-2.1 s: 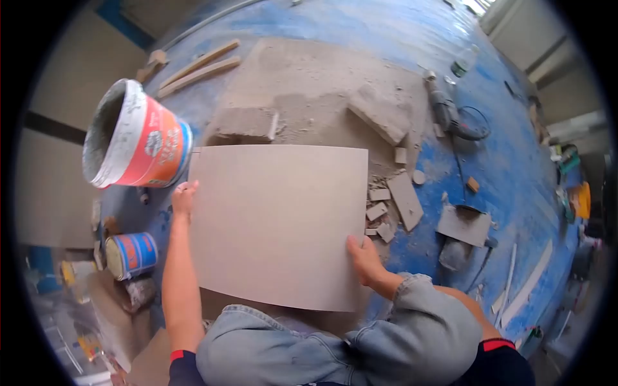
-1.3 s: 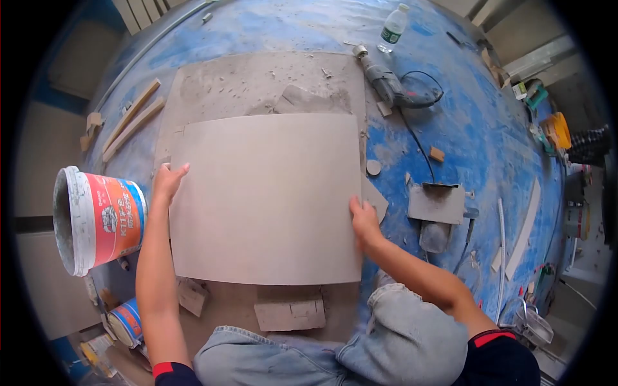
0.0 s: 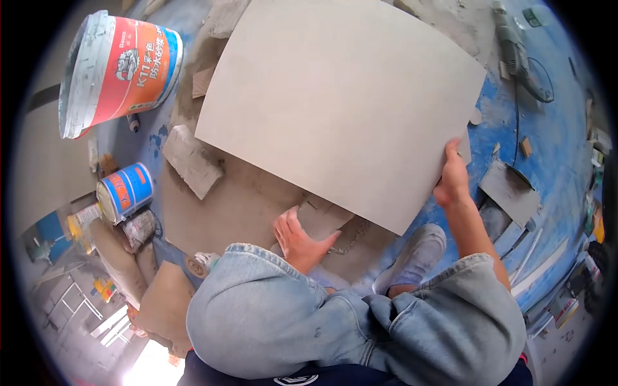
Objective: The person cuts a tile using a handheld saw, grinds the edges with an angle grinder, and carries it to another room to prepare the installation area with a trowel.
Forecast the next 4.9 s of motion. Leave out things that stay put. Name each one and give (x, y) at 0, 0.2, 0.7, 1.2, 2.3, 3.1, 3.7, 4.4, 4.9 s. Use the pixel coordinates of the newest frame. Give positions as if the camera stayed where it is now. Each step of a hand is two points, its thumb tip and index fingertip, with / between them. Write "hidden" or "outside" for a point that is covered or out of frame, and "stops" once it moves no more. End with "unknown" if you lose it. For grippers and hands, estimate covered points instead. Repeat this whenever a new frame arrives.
large beige tile: (333, 108) (343, 101) (370, 92) (374, 87) (377, 83) hidden hidden (374, 82) (375, 81)
handheld circular tile saw: (507, 203) (507, 203) (507, 203) (506, 213) (536, 127) (529, 100) (530, 100) (528, 102) (528, 106)
gray support brick: (322, 219) (329, 222) (342, 232) stops
left hand: (333, 230)/(297, 207) (332, 243)/(304, 215) (313, 44)/(296, 18) (344, 43)/(309, 23) (344, 41)/(312, 21) unknown
right hand: (454, 137)/(430, 138) (452, 136)/(427, 137) (558, 230)/(554, 231) (529, 227)/(519, 223) (546, 147)/(545, 137) (538, 124)/(535, 106) (540, 123)/(537, 111) (539, 127)/(536, 110) (539, 131)/(536, 118)

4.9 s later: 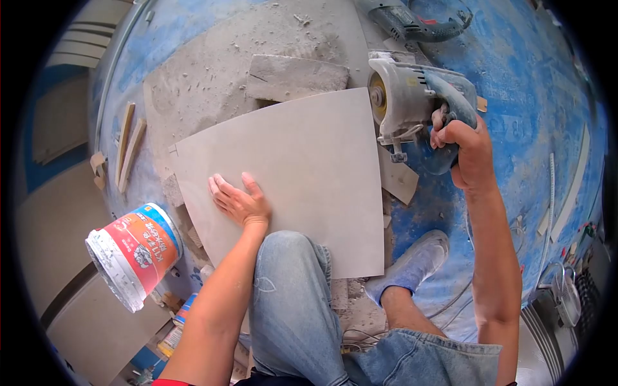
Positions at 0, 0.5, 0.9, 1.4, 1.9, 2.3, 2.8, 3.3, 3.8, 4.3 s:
handheld circular tile saw: (419, 102) (418, 112) (421, 124) (422, 139) (422, 149) (422, 155) (422, 164) (423, 175) (424, 188) (423, 200)
right hand: (446, 127)/(435, 111) (448, 137)/(435, 110) (451, 150)/(439, 122) (451, 163)/(439, 134) (451, 176)/(441, 155) (453, 184)/(446, 166) (453, 195)/(445, 175) (451, 204)/(443, 182) (453, 218)/(438, 188) (449, 229)/(439, 204)

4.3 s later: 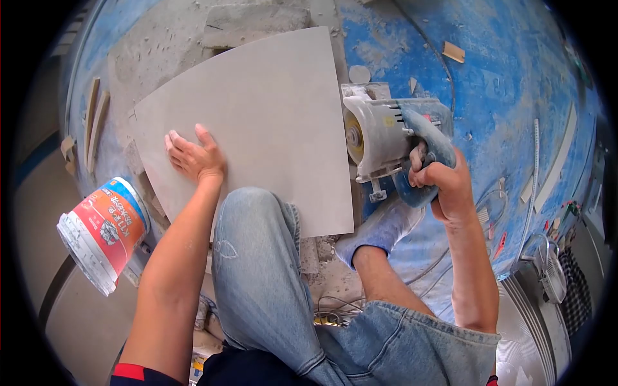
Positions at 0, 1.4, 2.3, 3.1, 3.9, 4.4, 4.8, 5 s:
handheld circular tile saw: (392, 138) (393, 175) (407, 202) (393, 184) (394, 195) (393, 204) (393, 209) (394, 212)
right hand: (426, 171)/(411, 144) (422, 214)/(408, 183) (424, 245)/(422, 232) (414, 222)/(409, 204) (415, 236)/(413, 222) (412, 243)/(407, 224) (411, 252)/(407, 237) (411, 255)/(407, 239)

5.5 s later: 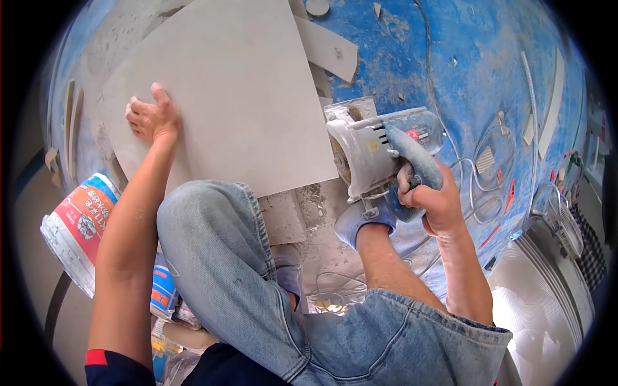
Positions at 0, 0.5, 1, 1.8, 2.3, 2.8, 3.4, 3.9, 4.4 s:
large beige tile: hidden hidden (215, 92) (176, 119) (155, 137) (175, 132) (171, 145) (216, 132) (229, 120)
handheld circular tile saw: (380, 155) (381, 159) (397, 158) (492, 95) (488, 99) stops
right hand: (411, 193)/(402, 174) (411, 197)/(404, 182) (435, 190)/(420, 154) (528, 103)/(520, 101) outside (141, 57)/(158, 30) (272, 90)/(292, 91) (316, 163)/(323, 163) (319, 172)/(322, 166)

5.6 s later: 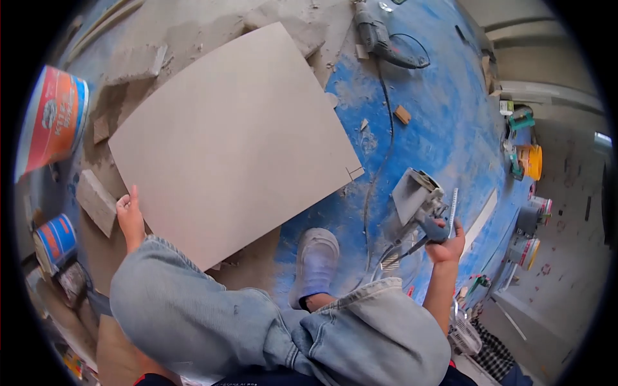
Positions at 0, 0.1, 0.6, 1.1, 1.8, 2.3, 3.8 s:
large beige tile: (232, 145) (234, 145) (234, 151) (232, 156) (233, 155) (231, 157) (228, 154)
handheld circular tile saw: (421, 205) (426, 206) (400, 202) (393, 192) (390, 189) (389, 187) (388, 184)
left hand: (133, 186)/(128, 193) (139, 192)/(132, 201) (150, 193)/(145, 199) stops
right hand: (457, 219)/(444, 213) (468, 218)/(450, 211) (425, 231)/(420, 211) (414, 221)/(409, 200) (410, 218)/(406, 201) (408, 216)/(404, 198) (407, 212)/(402, 194)

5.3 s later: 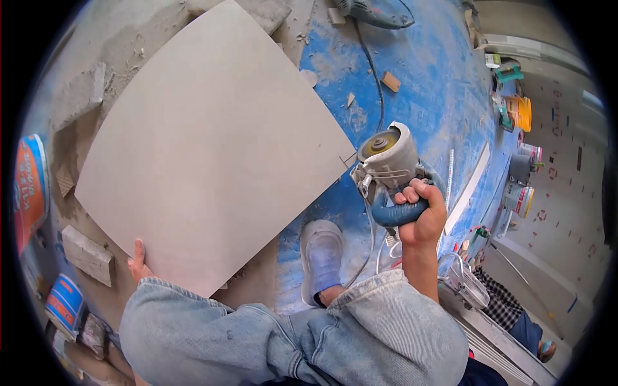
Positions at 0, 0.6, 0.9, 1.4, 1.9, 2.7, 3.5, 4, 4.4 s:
large beige tile: (214, 150) (212, 152) (212, 154) (210, 156) (211, 158) (209, 158) (216, 148) (204, 149) (195, 149)
handheld circular tile saw: hidden (390, 169) (387, 170) (383, 170) (379, 172) (377, 174) (402, 181) (400, 185) (396, 179)
left hand: (137, 236)/(141, 245) (138, 237)/(141, 244) (139, 237)/(139, 242) (138, 237)/(137, 242) (137, 239)/(138, 244) (136, 237)/(136, 243) (130, 234)/(138, 236) (124, 226)/(131, 237) (119, 225)/(127, 239)

